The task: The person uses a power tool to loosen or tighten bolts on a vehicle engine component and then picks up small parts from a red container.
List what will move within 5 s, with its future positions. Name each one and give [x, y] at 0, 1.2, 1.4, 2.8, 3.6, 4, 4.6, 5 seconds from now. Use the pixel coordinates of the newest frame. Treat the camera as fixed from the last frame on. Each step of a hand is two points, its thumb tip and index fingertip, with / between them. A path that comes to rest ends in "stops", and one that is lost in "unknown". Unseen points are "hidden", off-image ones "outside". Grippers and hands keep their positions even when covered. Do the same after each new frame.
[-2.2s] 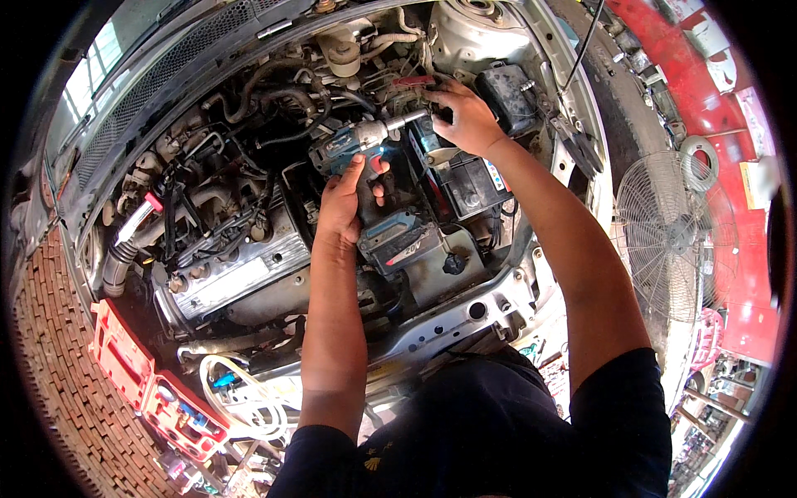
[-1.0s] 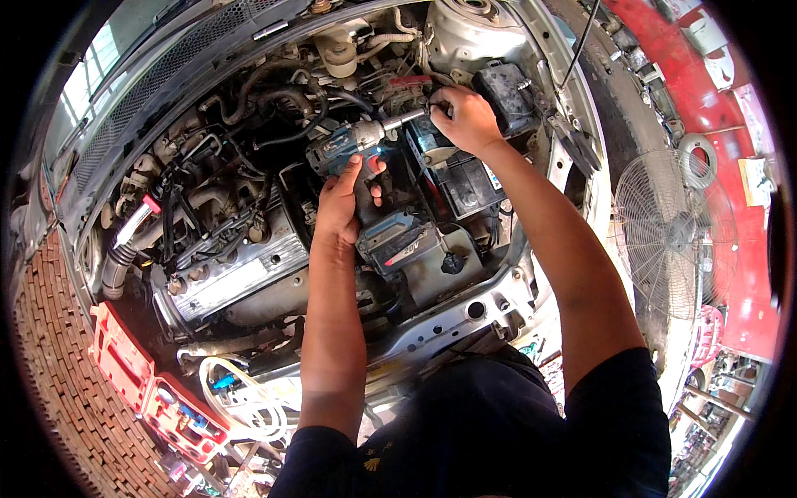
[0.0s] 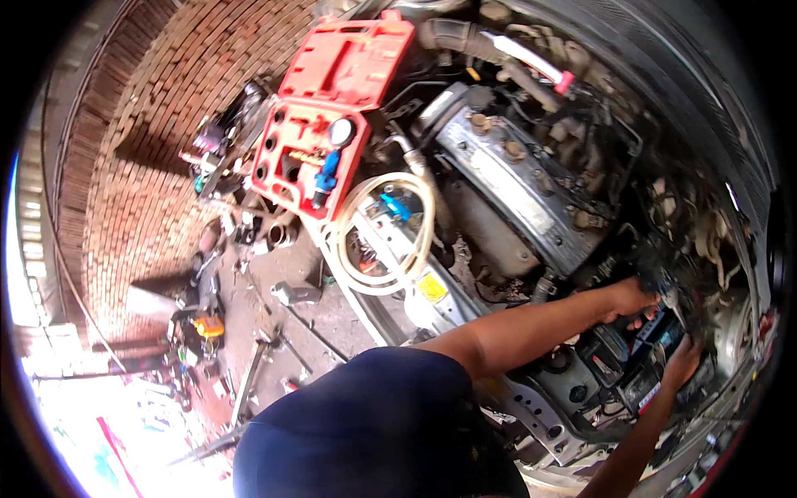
right hand: [688, 333]/[695, 330] [672, 332]/[688, 317] [674, 329]/[691, 316] [683, 339]/[686, 330] stops

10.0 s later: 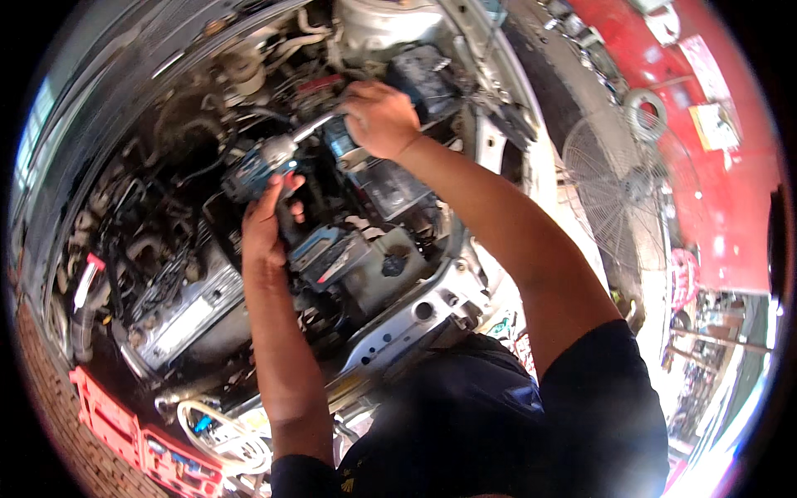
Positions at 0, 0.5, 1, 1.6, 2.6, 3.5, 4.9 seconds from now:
blue cordless impact wrench with socket: [267, 171] [264, 169] [254, 160] [236, 130] [239, 127] [241, 129] [244, 130]
left hand: [276, 175]/[289, 176] [269, 174]/[281, 173] [256, 167]/[272, 164] [239, 141]/[253, 133] [244, 131]/[261, 124] [245, 127]/[260, 118] [253, 132]/[266, 123]
right hand: [351, 116]/[346, 108] [345, 116]/[343, 108] [455, 176]/[438, 155] [479, 453]/[480, 447] [451, 467]/[451, 463] stops

